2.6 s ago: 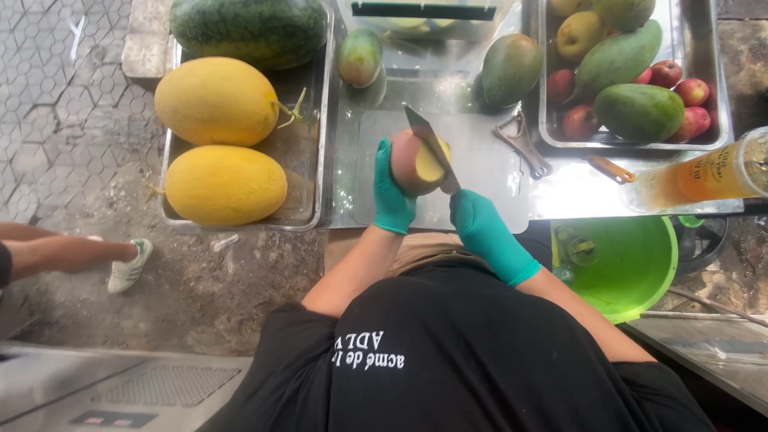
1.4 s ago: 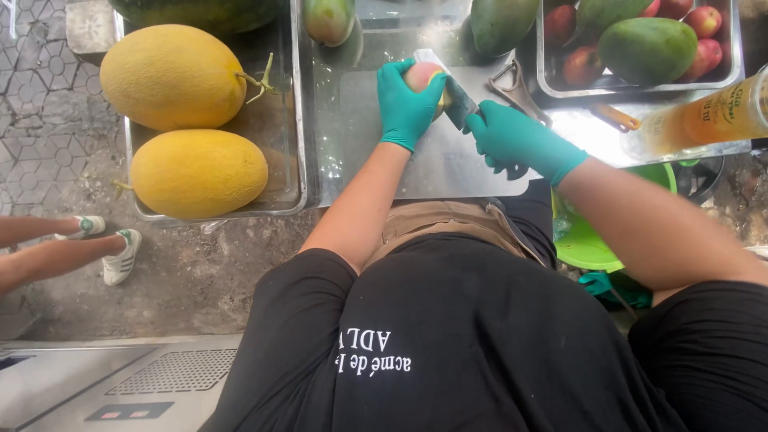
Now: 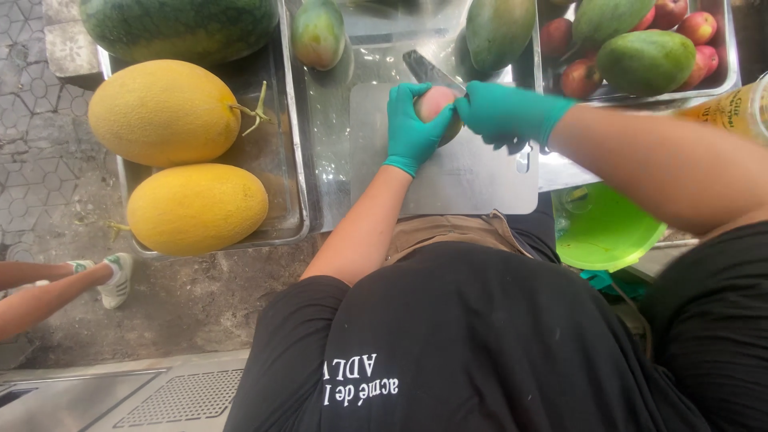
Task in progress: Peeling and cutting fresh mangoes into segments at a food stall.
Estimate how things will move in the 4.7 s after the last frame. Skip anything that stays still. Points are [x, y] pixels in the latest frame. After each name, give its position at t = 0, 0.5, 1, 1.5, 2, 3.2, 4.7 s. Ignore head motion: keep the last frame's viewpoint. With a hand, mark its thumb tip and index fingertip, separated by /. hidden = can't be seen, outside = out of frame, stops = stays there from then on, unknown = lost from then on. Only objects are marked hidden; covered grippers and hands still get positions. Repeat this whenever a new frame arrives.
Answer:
large kitchen knife: [437, 78] [476, 103] [457, 101] [453, 81] [445, 79] [411, 77] [487, 124]
red-green mango: [438, 113] [446, 106] [436, 85] [429, 80] [423, 79] [387, 62] [398, 143]
left hand: [450, 111]/[427, 86] [463, 109]/[440, 90] [451, 76]/[421, 68] [436, 67]/[405, 61] [429, 65]/[427, 55] [382, 38]/[370, 43] [366, 122]/[390, 106]
right hand: [453, 117]/[464, 127] [503, 145]/[497, 143] [455, 137]/[462, 133] [460, 105]/[465, 113] [448, 94]/[449, 111] [427, 114]/[436, 116] [489, 168]/[466, 162]

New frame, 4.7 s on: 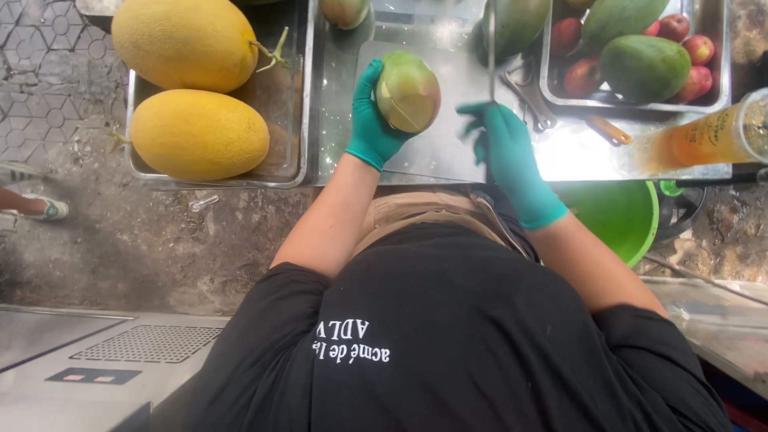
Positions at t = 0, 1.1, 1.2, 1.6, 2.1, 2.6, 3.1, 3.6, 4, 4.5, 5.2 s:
large kitchen knife: [491, 72] [426, 131] [426, 136] [417, 144] [426, 92] [431, 104] [444, 97] [428, 75] [428, 90] [407, 92] [469, 49]
red-green mango: [407, 92] [426, 109] [424, 105] [421, 106] [421, 96] [422, 90] [426, 69] [404, 50] [396, 42] [376, 60] [388, 45]
left hand: [380, 63]/[404, 58] [394, 86]/[431, 87] [385, 78]/[413, 74] [380, 78]/[417, 67] [403, 81]/[403, 68] [412, 95]/[399, 83] [422, 89]/[409, 62] [432, 94]/[417, 58] [415, 71]/[394, 45] [377, 79]/[361, 58] [418, 53]/[412, 6]
right hand: [489, 114]/[468, 112] [458, 168]/[468, 170] [455, 172]/[465, 173] [444, 173]/[458, 174] [443, 129]/[444, 154] [442, 126]/[449, 154] [454, 107]/[458, 136] [436, 87]/[451, 106] [437, 104]/[450, 123] [422, 123]/[432, 123] [474, 94]/[473, 93]

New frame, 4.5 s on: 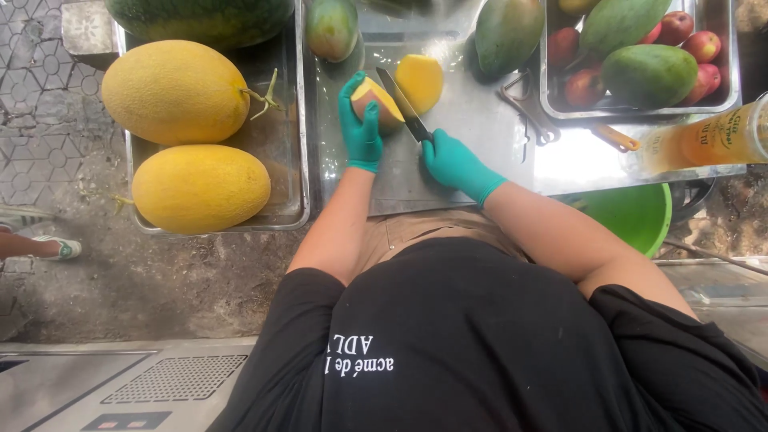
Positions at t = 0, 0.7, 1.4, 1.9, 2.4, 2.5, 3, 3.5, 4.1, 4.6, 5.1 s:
large kitchen knife: [406, 108] [469, 66] [485, 67] [473, 82] [439, 71] [441, 77] [512, 88] [526, 74] [534, 92] [577, 114] [563, 125]
yellow cut mango half: [419, 82] [424, 73] [454, 66] [453, 58] [445, 54] [440, 48] [452, 72] [464, 110] [490, 144] [451, 80] hidden
left hand: [375, 102]/[356, 80] [415, 66]/[404, 17] [449, 78]/[453, 37] [438, 80]/[430, 68] [436, 80]/[421, 66] [438, 79]/[422, 65] [453, 77]/[450, 57] [467, 124]/[465, 99] [483, 148]/[490, 126] [453, 70]/[452, 59] unknown
right hand: [424, 139]/[433, 137] [478, 113]/[476, 110] [500, 122]/[499, 123] [497, 124]/[510, 125] [453, 99]/[464, 97] [456, 108]/[465, 108] [512, 142]/[510, 143] [509, 137]/[509, 135] [514, 151]/[517, 139] [542, 167]/[543, 163] [540, 188]/[538, 184]

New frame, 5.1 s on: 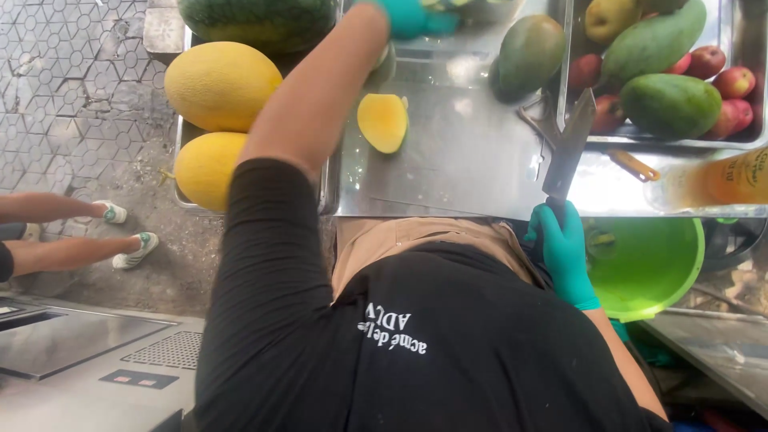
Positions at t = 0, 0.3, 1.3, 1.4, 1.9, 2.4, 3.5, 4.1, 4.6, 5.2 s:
large kitchen knife: [569, 150] [533, 151] [441, 170] [445, 169] [413, 146] [425, 158] [414, 149] [428, 161] [431, 145] [425, 126]
red-green mango: [383, 121] [382, 130] [403, 113] [405, 114] [421, 124] [408, 118] [417, 137] [410, 144] [413, 151] [414, 141]
right hand: [541, 210]/[540, 206] [537, 202]/[512, 205] [468, 208]/[477, 198] [467, 205]/[478, 196] [442, 182]/[463, 182] [444, 186]/[463, 185] [431, 182]/[452, 180] [439, 187]/[457, 185] [443, 178]/[457, 181] [441, 139]/[448, 163]

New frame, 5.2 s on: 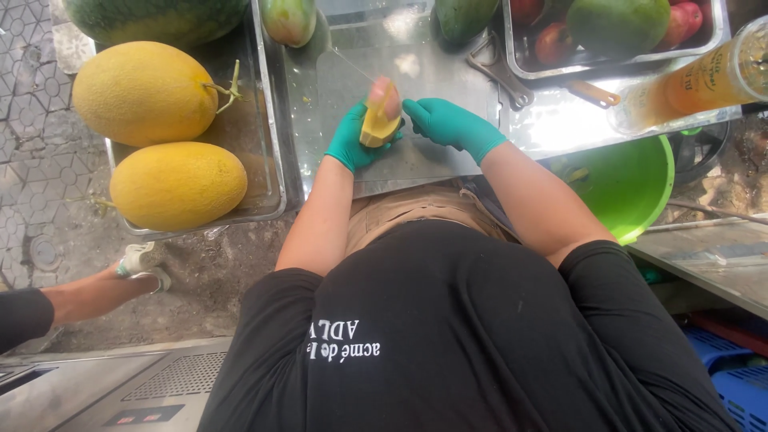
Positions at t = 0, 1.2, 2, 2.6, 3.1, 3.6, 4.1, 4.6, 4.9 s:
large kitchen knife: [390, 96] hidden outside [399, 60] [364, 56] [384, 51] [370, 62] [361, 59] [372, 51]
red-green mango: [380, 112] outside hidden hidden hidden hidden hidden hidden hidden
green mango piece: hidden hidden outside outside outside outside [343, 3] outside outside
left hand: [365, 90]/[388, 97] outside outside outside outside outside outside outside outside
right hand: [409, 106]/[421, 131] outside [429, 22]/outside [442, 90]/[460, 70] [412, 86]/[440, 80] [425, 89]/[450, 82] [410, 91]/[436, 88] [402, 89]/[428, 87] [403, 89]/[429, 83]

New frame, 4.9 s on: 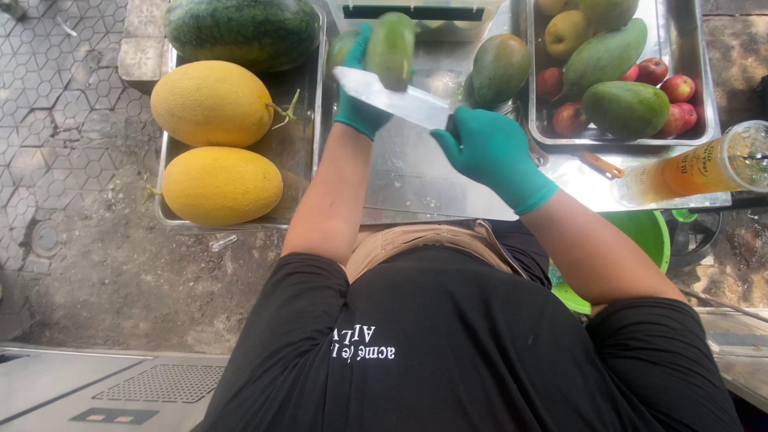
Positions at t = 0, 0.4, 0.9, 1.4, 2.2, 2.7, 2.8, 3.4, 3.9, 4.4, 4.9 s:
large kitchen knife: [402, 101] [373, 107] [396, 128] [418, 113] [431, 128] [404, 110] [403, 111] [394, 107] [403, 115] [391, 111] [391, 113]
green mango piece: [391, 50] [404, 78] [413, 104] [419, 135] [414, 134] [398, 121] [399, 123] [392, 120] [397, 129] [388, 124] [391, 122]
left hand: [370, 39]/[390, 32] [383, 53]/[412, 56] [391, 85]/[417, 88] [402, 127]/[408, 125] [430, 139]/[419, 118] [413, 123]/[400, 107] [405, 119]/[392, 105] [396, 116]/[386, 105] [400, 124]/[390, 113] [383, 124]/[371, 113] [390, 127]/[376, 115]
right hand: [424, 137]/[446, 135] [413, 137]/[434, 135] [427, 154]/[446, 152] [437, 147]/[442, 170] [448, 155]/[458, 152] [430, 146]/[436, 142] [429, 143]/[434, 140] [420, 136]/[423, 129] [422, 136]/[429, 145] [412, 137]/[420, 143] [416, 147]/[420, 145]

